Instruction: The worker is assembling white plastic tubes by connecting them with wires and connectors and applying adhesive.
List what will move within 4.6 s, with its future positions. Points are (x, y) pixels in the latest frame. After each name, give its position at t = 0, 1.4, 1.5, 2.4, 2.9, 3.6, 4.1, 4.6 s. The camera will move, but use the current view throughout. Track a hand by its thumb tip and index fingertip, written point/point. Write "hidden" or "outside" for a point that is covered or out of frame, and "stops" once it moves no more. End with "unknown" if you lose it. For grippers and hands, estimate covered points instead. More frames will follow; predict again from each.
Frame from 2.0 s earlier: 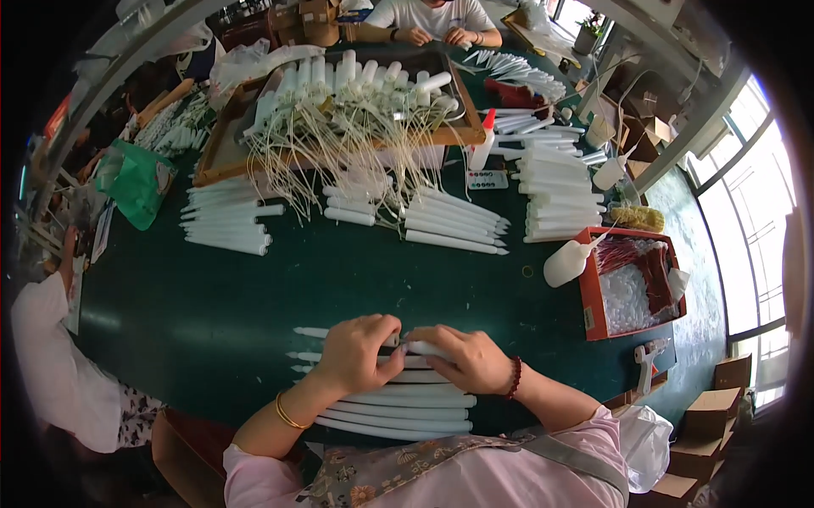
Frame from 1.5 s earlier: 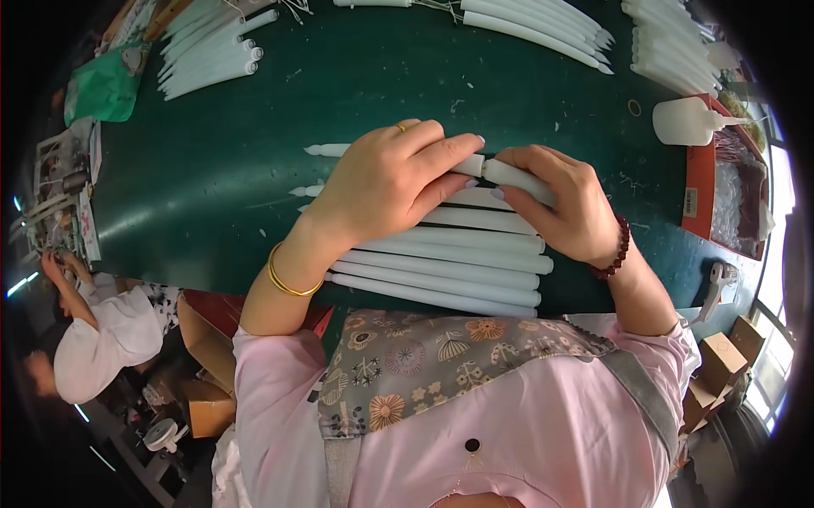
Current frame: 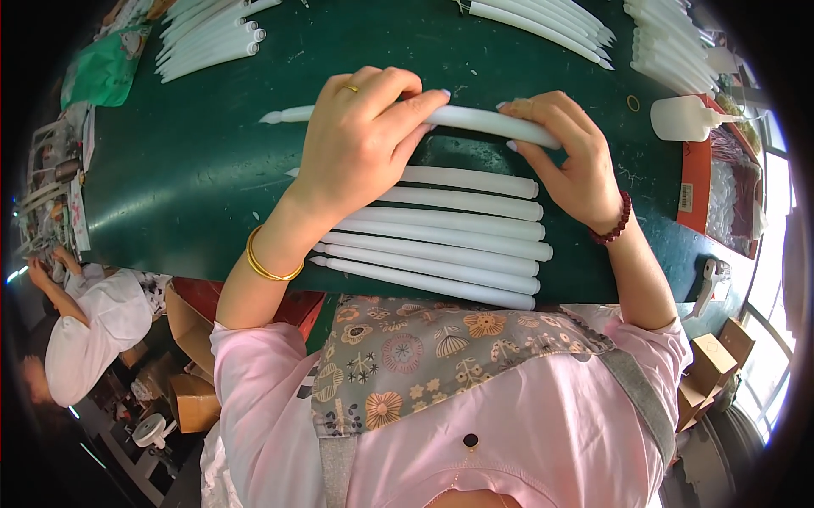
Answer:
bunch of white taper candles: (426, 235) (187, 79) (165, 58) (202, 35) (195, 54) stops
bunch of wired white candle tubes: (521, 19) (521, 19) (521, 19) (521, 19) outside (490, 81) (703, 63) (527, 26)
left hand: (426, 127)/(440, 100) (165, 100)/(167, 70) (146, 78)/(151, 48) (175, 47)/(173, 17) (531, 51)/(577, 10) (542, 130)/(567, 119) unknown
right hand: (528, 141)/(513, 106) (532, 102)/(523, 73) (532, 105)/(523, 76) (557, 103)/(551, 71) (566, 39)/outside (641, 102)/(644, 61) (504, 176)/(573, 28) (575, 164)/(574, 97)

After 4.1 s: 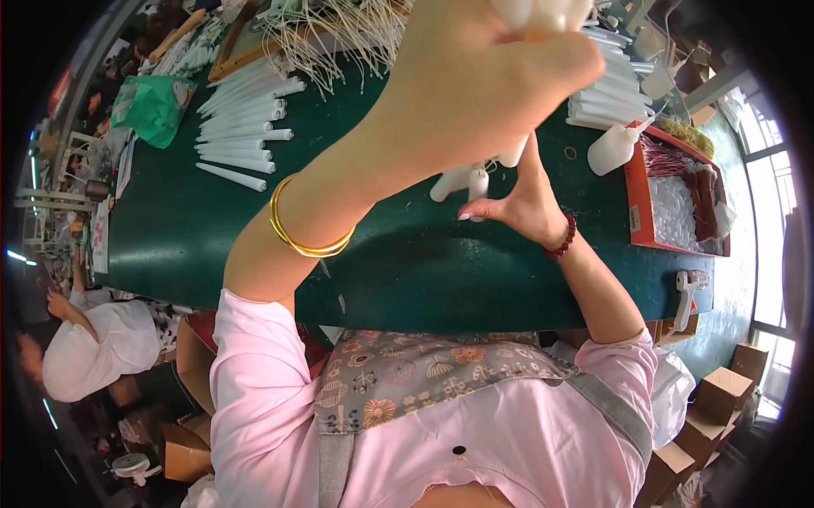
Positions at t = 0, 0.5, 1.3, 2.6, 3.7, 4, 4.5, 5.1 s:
bunch of wired white candle tubes: (515, 95) (456, 113) (370, 196) (407, 205) (398, 201) stops
white glue bottle with yellow label: (612, 149) (612, 149) (612, 149) (612, 149) (612, 149) (610, 150) (572, 142) (479, 102)
white two-piece taper candle: hidden hidden (332, 245) (401, 238) (387, 239) stops
left hand: (579, 60)/(570, 9) (459, 59)/(449, 29) (307, 221)/(296, 193) (447, 245)/(451, 154) (475, 153)/(493, 133) (482, 162)/(498, 146) (473, 273)/(484, 252) (468, 287)/(476, 250)
right hand: (457, 221)/(496, 107) (514, 208)/(508, 158) (453, 245)/(439, 215) (482, 251)/(499, 188) (611, 182)/(582, 173) (618, 156)/(575, 144) (590, 129)/(555, 132) (482, 89)/(470, 108)

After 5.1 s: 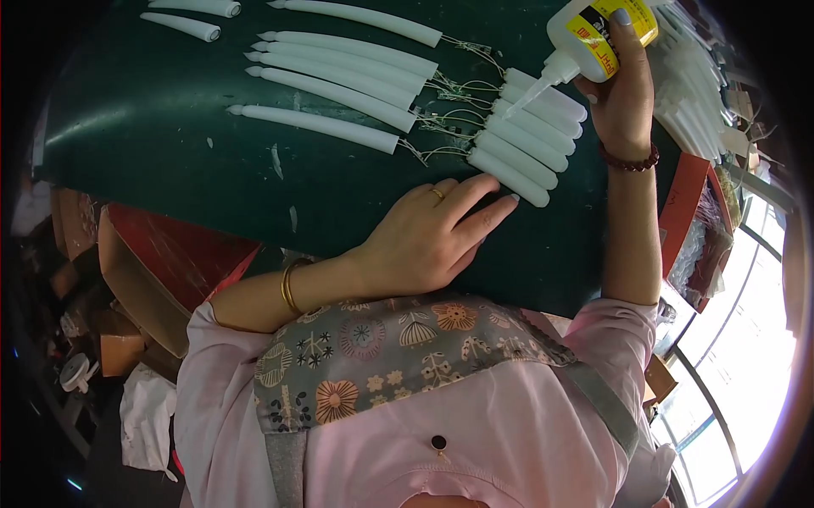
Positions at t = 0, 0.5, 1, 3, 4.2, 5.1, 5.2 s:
white glue bottle with yellow label: (598, 34) (605, 48) (600, 50) (637, 37) (674, 58) (692, 92) (692, 92)
left hand: (475, 239)/(508, 202) (474, 240)/(502, 209) (474, 239)/(502, 208) (476, 236)/(499, 211) (473, 231)/(506, 206) (392, 161)/(401, 137) (393, 162)/(400, 140)
right hand: (609, 25)/(579, 31) (629, 43)/(591, 35) (619, 42)/(591, 26) (643, 33)/(621, 24) (667, 53)/(667, 56) (506, 202)/(509, 171) (503, 208)/(504, 176)

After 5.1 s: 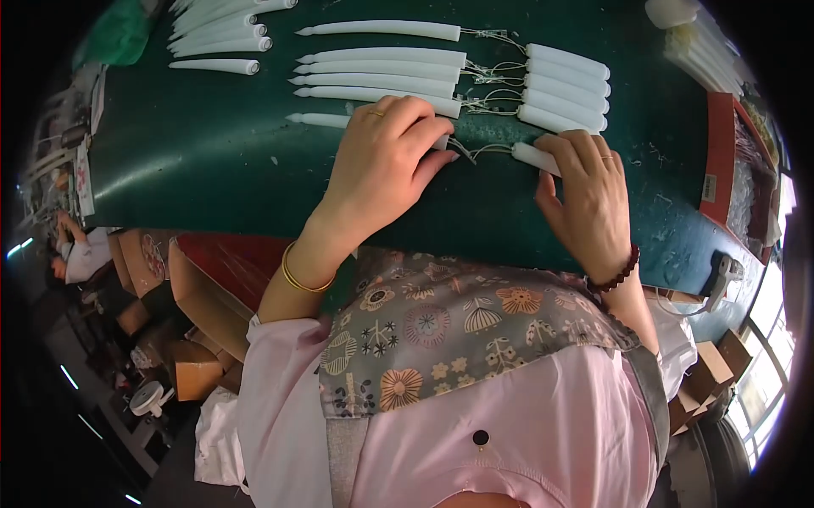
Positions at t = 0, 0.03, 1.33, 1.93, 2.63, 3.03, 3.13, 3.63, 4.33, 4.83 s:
white two-piece taper candle: (435, 137) (435, 142) (437, 186) (439, 164) (448, 209) (438, 228) (440, 230) (458, 210) stops
white two-piece taper candle: (452, 108) (452, 108) (452, 108) (452, 108) (452, 108) (452, 108) (452, 108) (452, 108) (447, 139) (448, 149)
left hand: (444, 156)/(446, 132) (446, 156)/(446, 135) (486, 228)/(451, 185) (453, 180)/(454, 151) (449, 226)/(467, 194) (461, 246)/(467, 216) (463, 248)/(468, 218) (470, 212)/(462, 178) (447, 129)/(454, 106) (481, 180)/(483, 160)
right hand: (556, 176)/(550, 144) (554, 182)/(547, 150) (478, 219)/(468, 210) (500, 206)/(488, 161) (513, 241)/(500, 210) (499, 260)/(501, 232) (498, 262)/(502, 234) (537, 191)/(544, 164) (527, 169)/(518, 135) (520, 179)/(515, 150)

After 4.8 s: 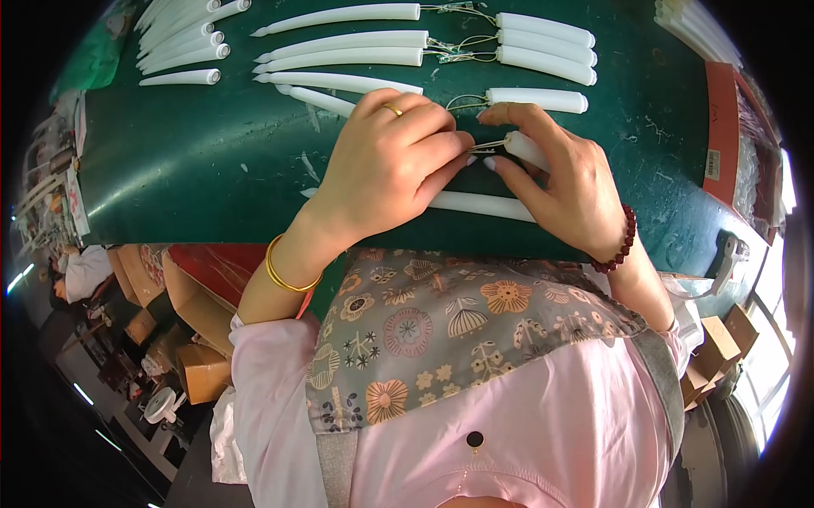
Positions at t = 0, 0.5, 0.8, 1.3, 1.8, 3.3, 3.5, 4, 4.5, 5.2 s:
white two-piece taper candle: (420, 133) (439, 146) (440, 150) (433, 151) (414, 159) (422, 186) (422, 189) (435, 201) stops
white two-piece taper candle: (417, 94) (417, 94) (417, 94) (417, 94) (417, 94) (417, 94) (417, 94) (417, 94) (424, 117) (436, 137)
left hand: (461, 163)/(462, 141) (430, 161)/(439, 132) (435, 162)/(452, 133) (435, 166)/(453, 134) (471, 191)/(405, 163) (449, 206)/(450, 169) (450, 204)/(453, 171) (451, 174)/(443, 142) (470, 117)/(461, 107) (475, 126)/(469, 123)
right hand: (504, 159)/(497, 127) (506, 173)/(513, 163) (508, 180)/(518, 172) (504, 175)/(512, 167) (493, 219)/(451, 147) (493, 216)/(484, 179) (489, 214)/(487, 178) (513, 158)/(516, 131) (495, 136)/(497, 88) (492, 144)/(496, 133)

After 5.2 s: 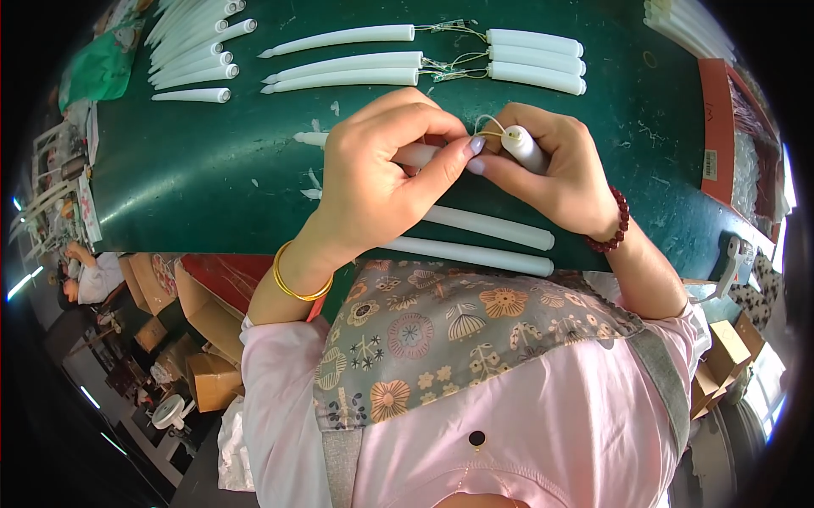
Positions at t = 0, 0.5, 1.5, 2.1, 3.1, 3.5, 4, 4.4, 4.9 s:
white two-piece taper candle: (426, 155) (425, 140) (419, 158) (423, 130) (415, 162) (418, 171) (431, 186) (439, 167) (439, 167)
white two-piece taper candle: (412, 76) (412, 76) (412, 76) (412, 76) (412, 76) (412, 76) (412, 76) (412, 76) (416, 99)
left hand: (462, 142)/(457, 140) (468, 120)/(457, 115) (459, 177)/(417, 162) (425, 142)/(441, 105) (423, 176)/(450, 138) (436, 185)/(452, 148) (461, 199)/(468, 169) (458, 183)/(447, 152) (454, 110)/(444, 93)
right hand: (481, 159)/(485, 148) (473, 157)/(468, 143) (470, 191)/(458, 158) (486, 158)/(468, 115) (493, 184)/(486, 149) (493, 195)/(488, 161) (501, 204)/(495, 171) (516, 170)/(519, 139) (531, 112)/(514, 85)

